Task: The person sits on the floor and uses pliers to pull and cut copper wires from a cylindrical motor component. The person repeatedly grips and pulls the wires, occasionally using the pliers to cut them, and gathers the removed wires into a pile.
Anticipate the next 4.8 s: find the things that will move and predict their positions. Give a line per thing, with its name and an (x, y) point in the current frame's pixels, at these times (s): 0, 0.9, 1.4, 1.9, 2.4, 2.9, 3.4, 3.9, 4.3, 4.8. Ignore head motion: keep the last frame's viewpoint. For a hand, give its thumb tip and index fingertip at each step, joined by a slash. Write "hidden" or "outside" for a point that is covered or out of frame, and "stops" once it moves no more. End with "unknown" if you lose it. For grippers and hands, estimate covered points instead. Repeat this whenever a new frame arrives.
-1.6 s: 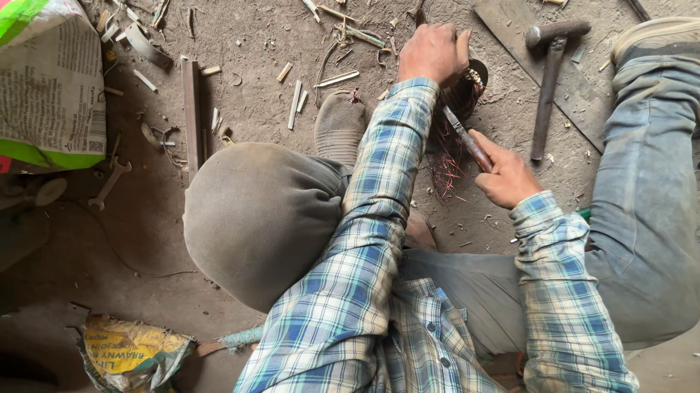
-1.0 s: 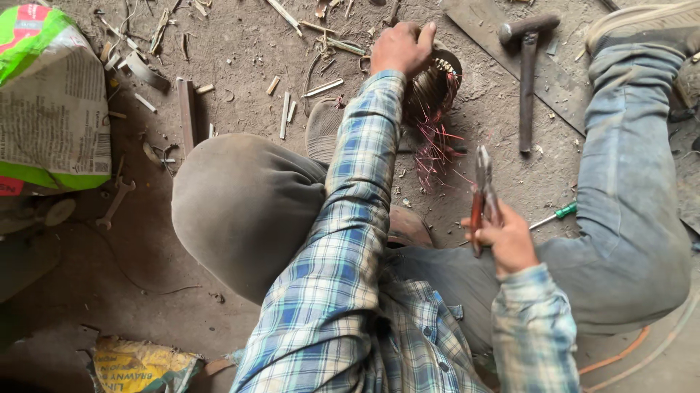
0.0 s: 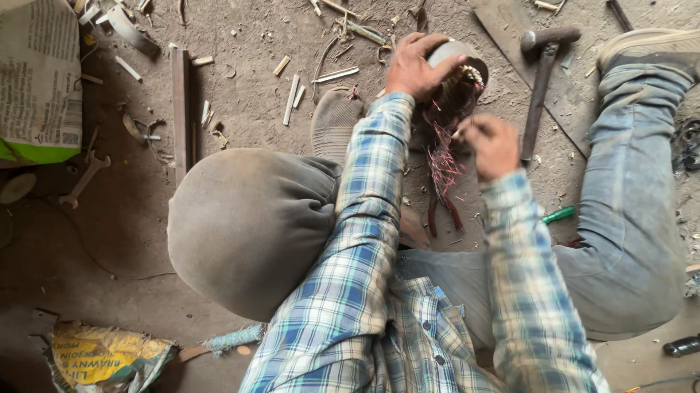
red-handled pliers: (442, 207) (437, 196) (464, 187) (497, 176) (492, 139) (465, 134) (466, 133) (446, 143) (451, 178) (490, 139)
left hand: (464, 61)/(445, 40) (477, 15)/(466, 23) (445, 14)/(455, 32) (448, 27)/(449, 24) (457, 37)/(457, 39) (446, 46)/(446, 45) (457, 46)/(449, 44) (440, 32)/(432, 55) (429, 16)/(423, 44) (448, 32)/(443, 45)
right hand: (461, 129)/(454, 129) (430, 209)/(456, 202) (428, 204)/(443, 198) (486, 176)/(481, 171) (493, 174)/(488, 137) (467, 170)/(462, 133) (478, 167)/(488, 161) (450, 184)/(457, 172) (453, 214)/(455, 188) (500, 177)/(500, 129)

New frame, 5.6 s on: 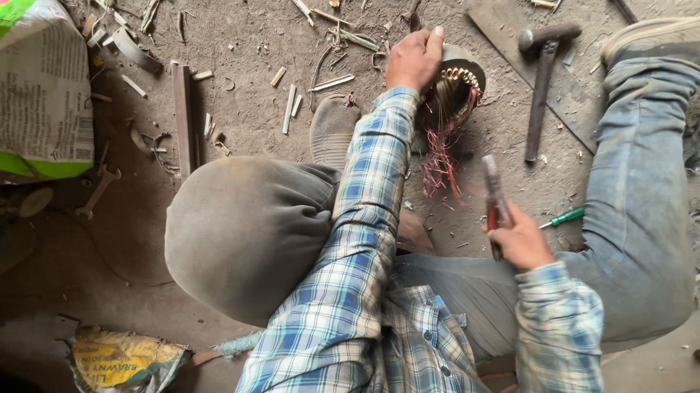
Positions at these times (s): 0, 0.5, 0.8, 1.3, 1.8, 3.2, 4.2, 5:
cylindrical motor stator: (457, 79) (461, 80) (462, 80) (464, 92) (454, 79) (468, 91) (465, 91) (464, 101)
red-handled pliers: (495, 204) (467, 130) (461, 127) (458, 153) (481, 214) (455, 142) (464, 187) (464, 187)
left hand: (439, 20)/(435, 46) (433, 22)/(439, 55) (437, 28)/(440, 64) (456, 44)/(439, 62) (433, 16)/(427, 47) (466, 42)/(448, 55) (454, 39)/(451, 58) (453, 49)/(451, 68)
right hand: (490, 230)/(487, 196) (485, 170)/(473, 125) (485, 166)/(477, 119) (450, 176)/(454, 165) (468, 241)/(468, 205) (451, 170)/(452, 161) (503, 161)/(510, 150) (449, 176)/(442, 169)

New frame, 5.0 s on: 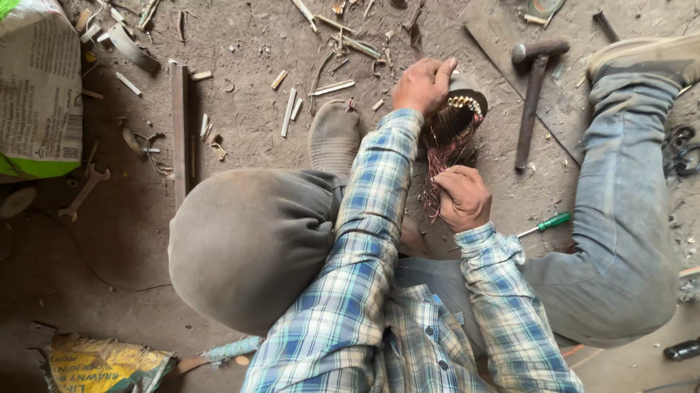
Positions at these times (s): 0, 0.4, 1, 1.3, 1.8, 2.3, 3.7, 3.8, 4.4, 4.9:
cylindrical motor stator: (459, 109) (462, 103) (468, 106) (467, 103) (461, 103) (465, 106) (466, 104) (463, 106) (467, 121) (448, 111)
bundle of copper wires: (435, 180) (442, 180) (444, 184) (443, 186) (444, 180) (444, 180) (432, 185) (431, 186) (497, 212) (497, 212)
left hand: (450, 59)/(447, 77) (447, 50)/(451, 69) (457, 61)/(454, 79) (458, 58)/(451, 80) (448, 48)/(447, 78) (444, 66)/(452, 77) (459, 71)/(449, 84) (458, 67)/(448, 78) (507, 64)/(480, 72) (466, 77)/(458, 47)
right hand: (446, 181)/(440, 174) (467, 144)/(487, 122) (450, 130)/(449, 125) (459, 133)/(452, 131) (565, 202)/(571, 197) (486, 143)/(489, 137) (450, 205)/(449, 200) (443, 208)/(443, 202) (535, 171)/(529, 163) (454, 162)/(461, 146)

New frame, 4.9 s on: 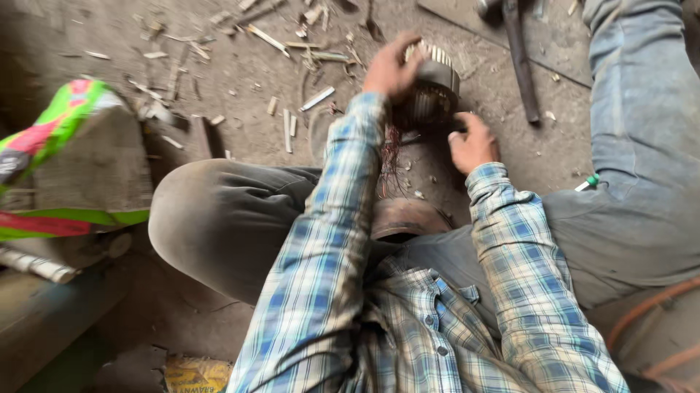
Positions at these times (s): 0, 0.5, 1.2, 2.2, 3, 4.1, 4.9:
cylindrical motor stator: (429, 85) (415, 82) (412, 80) (405, 76) (404, 76) (410, 85) (404, 74)
bundle of copper wires: (392, 151) (401, 157) (396, 140) (403, 160) (393, 166) (396, 117) (394, 157)
left hand: (432, 47)/(420, 24) (404, 151)/(366, 124) (395, 145)/(379, 130) (405, 107)/(399, 107) (404, 115)/(401, 110) (399, 155)/(402, 141) (409, 102)/(404, 99)
right hand: (455, 133)/(460, 116) (436, 100)/(453, 61) (429, 87)/(436, 55) (415, 77)/(414, 66) (404, 77)/(415, 52) (410, 75)/(419, 50) (396, 83)/(408, 52)

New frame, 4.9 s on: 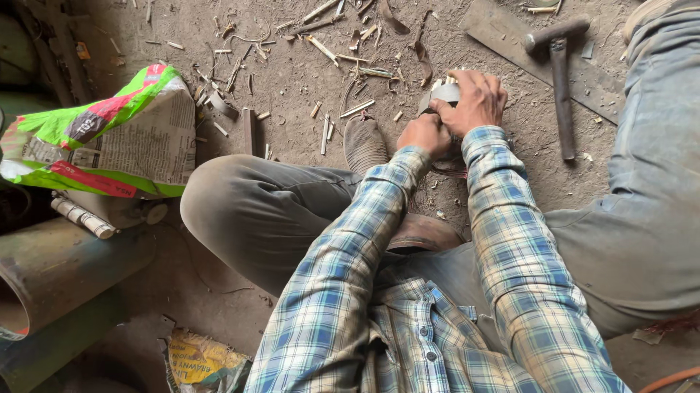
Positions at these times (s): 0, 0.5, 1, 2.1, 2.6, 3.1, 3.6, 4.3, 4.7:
cylindrical motor stator: (444, 98) (441, 105) (462, 110) (451, 107) (449, 104) (461, 107) (456, 109) (452, 112) (462, 109)
red-handled pliers: (490, 194) (490, 194) (490, 194) (490, 194) (490, 194) (490, 194) (490, 194) (499, 172) (523, 165)
bundle of copper wires: (422, 172) (418, 193) (418, 178) hidden hidden hidden (421, 178) stops
left hand: (445, 125)/(440, 122) (446, 139)/(443, 133) (439, 127)/(441, 122) (434, 124)/(431, 123) (431, 123)/(424, 122) (438, 124)/(421, 85) (429, 114)/(422, 92) (416, 113)/(420, 91) (427, 112)/(424, 87)
right hand: (434, 105)/(451, 78) (434, 111)/(448, 89) (501, 116)/(517, 100) (461, 114)/(463, 88) (459, 113)/(461, 87) (498, 135)/(517, 109) (504, 182)/(529, 180) (470, 197)/(520, 179) (514, 175)/(520, 169)

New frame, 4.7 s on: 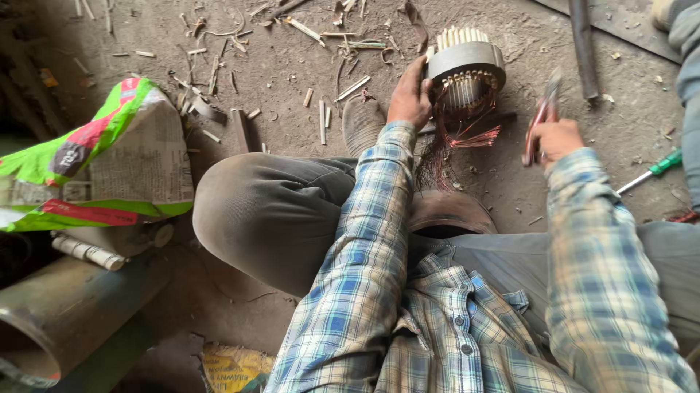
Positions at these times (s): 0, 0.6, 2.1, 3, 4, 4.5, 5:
cylindrical motor stator: (465, 69) (469, 63) (473, 78) (481, 72) (487, 82) (478, 81) (481, 104)
red-handled pliers: (542, 118) (469, 127) (451, 134) (508, 143) (469, 134) (458, 137) (480, 172)
bundle of copper wires: (437, 147) (437, 147) (432, 158) (458, 154) (456, 161) (450, 155) (501, 157)
left hand: (428, 78)/(420, 52) (438, 89)/(426, 55) (491, 56)/(463, 36) (487, 52)/(465, 44) (511, 53)/(478, 33) (498, 56)/(465, 38) (500, 56)/(467, 59)
right hand: (530, 131)/(534, 123) (468, 162)/(462, 124) (458, 159)/(467, 140) (507, 190)/(498, 142) (475, 178)/(486, 124) (470, 164)/(473, 129) (482, 203)/(496, 162)

